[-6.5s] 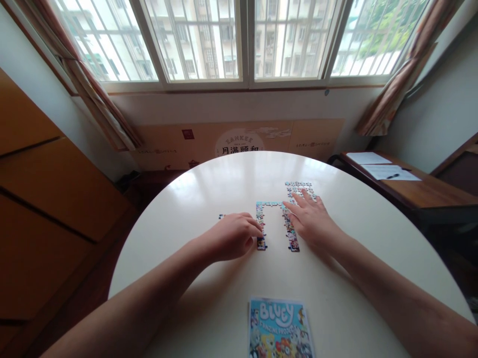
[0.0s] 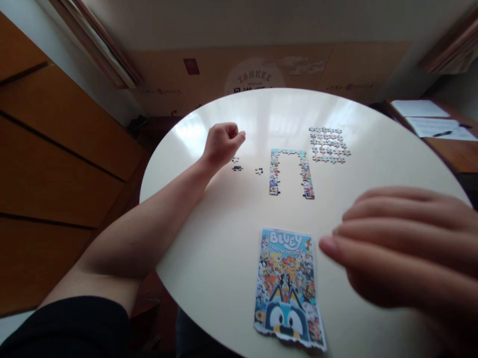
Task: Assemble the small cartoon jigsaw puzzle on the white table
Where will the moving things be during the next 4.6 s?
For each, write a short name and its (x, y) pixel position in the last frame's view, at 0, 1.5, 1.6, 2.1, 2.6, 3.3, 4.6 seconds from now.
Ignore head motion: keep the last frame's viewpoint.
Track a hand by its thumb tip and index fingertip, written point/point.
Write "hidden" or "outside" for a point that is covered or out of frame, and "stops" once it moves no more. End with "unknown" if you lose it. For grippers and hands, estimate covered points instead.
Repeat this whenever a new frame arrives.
small multicolored puzzle piece: (235, 159) (235, 159) (235, 159) (235, 159) (234, 159) (286, 168) (300, 185)
left hand: (241, 138)/(230, 145) (232, 162)/(234, 161) (231, 163)/(234, 162) (228, 162)/(233, 160) (230, 161)/(232, 160) (288, 172)/(280, 171) (295, 189)/(296, 187)
right hand: (340, 289)/(332, 277) (331, 169)/(312, 177) (330, 169)/(311, 178) (320, 174)/(302, 181) (315, 176)/(298, 182) (297, 172)/(295, 176) (300, 184)/(300, 191)

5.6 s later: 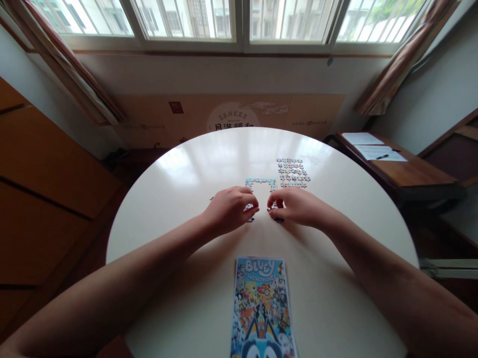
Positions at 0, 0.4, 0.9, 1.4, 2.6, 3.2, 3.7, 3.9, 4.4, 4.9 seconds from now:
small multicolored puzzle piece: (269, 209) (265, 207) (265, 208) (272, 219) stops
small dark puzzle piece: (211, 199) (211, 199) (211, 199) (211, 199) (211, 199) (211, 199) (215, 199) (216, 199) (218, 198) (266, 218)
left hand: (256, 208)/(256, 211) (260, 204)/(260, 201) (262, 212)/(268, 208) (266, 218)/(270, 221) (268, 220)/(272, 224) (271, 222)/(270, 218) (214, 199)/(215, 199) (212, 202)/(215, 201) (216, 201)/(216, 200) (260, 216)/(268, 218)
right hand: (273, 212)/(270, 212) (269, 209)/(269, 212) (271, 210)/(272, 211) (294, 222)/(291, 224) (289, 221)/(288, 223) (288, 222)/(289, 224) (278, 212)/(291, 216) (277, 214)/(286, 218) (276, 216)/(286, 219) (274, 217)/(286, 218)

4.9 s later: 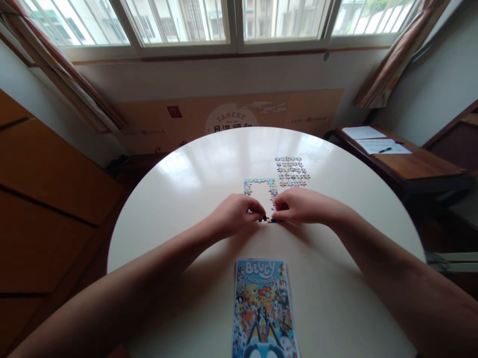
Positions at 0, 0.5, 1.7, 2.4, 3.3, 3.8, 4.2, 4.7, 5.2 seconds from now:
small blue and white puzzle piece: hidden hidden (236, 199) (221, 202) (254, 205) (254, 218) stops
left hand: (259, 217)/(268, 219) (260, 217)/(267, 219) (234, 203)/(238, 202) (218, 207)/(224, 201) (254, 203)/(254, 200) (246, 218)/(236, 216) (247, 221)/(236, 218) (246, 217)/(249, 218) (252, 222)/(256, 224)
right hand: (274, 218)/(286, 218) (274, 217)/(285, 218) (275, 219)/(288, 219) (271, 208)/(281, 212) (258, 209)/(256, 210) (260, 222)/(256, 223) (257, 224)/(255, 227) (269, 219)/(264, 220) (268, 222)/(264, 225)

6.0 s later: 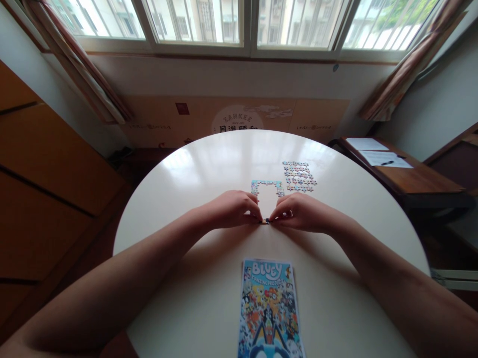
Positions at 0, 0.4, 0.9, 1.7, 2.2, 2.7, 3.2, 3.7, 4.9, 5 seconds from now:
small dark puzzle piece: (267, 220) (267, 220) (267, 220) (273, 221) (272, 221) (271, 221) (269, 221) (268, 221) (270, 206) (269, 203)
left hand: (258, 221)/(262, 225) (257, 220)/(262, 226) (259, 219)/(266, 222) (260, 217)/(270, 222) (260, 220)/(268, 222) (256, 217)/(263, 221) (260, 223)/(263, 222) (261, 223)/(263, 222) (269, 208)/(268, 210) (268, 206)/(267, 207)
right hand: (276, 223)/(269, 226) (287, 212)/(281, 214) (285, 220)/(278, 221) (284, 224)/(280, 224) (285, 222)/(278, 224) (284, 220)/(275, 223) (275, 223)/(269, 225) (277, 224)/(271, 225) (271, 211)/(273, 212) (269, 210)/(272, 211)

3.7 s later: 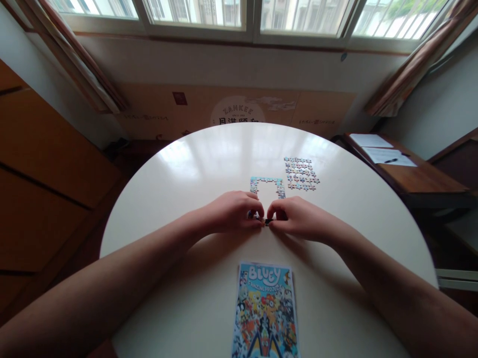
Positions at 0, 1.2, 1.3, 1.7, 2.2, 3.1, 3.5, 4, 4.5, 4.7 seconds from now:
small dark puzzle piece: (267, 222) (269, 207) (269, 204) (267, 200) (268, 222) (266, 222) (267, 220) stops
left hand: (259, 224)/(261, 222) (268, 209)/(267, 211) (268, 207)/(267, 208) (268, 203)/(265, 188) (256, 217)/(256, 217) (252, 222)/(263, 224) (260, 222)/(266, 219) (263, 223)/(267, 220) stops
right hand: (276, 225)/(270, 226) (271, 213)/(273, 213) (269, 212)/(272, 212) (273, 209)/(270, 206) (274, 225)/(270, 226) (274, 225)/(269, 227) (275, 223)/(273, 220) (274, 223)/(274, 220) (287, 223)/(284, 225) (287, 226)/(282, 227)

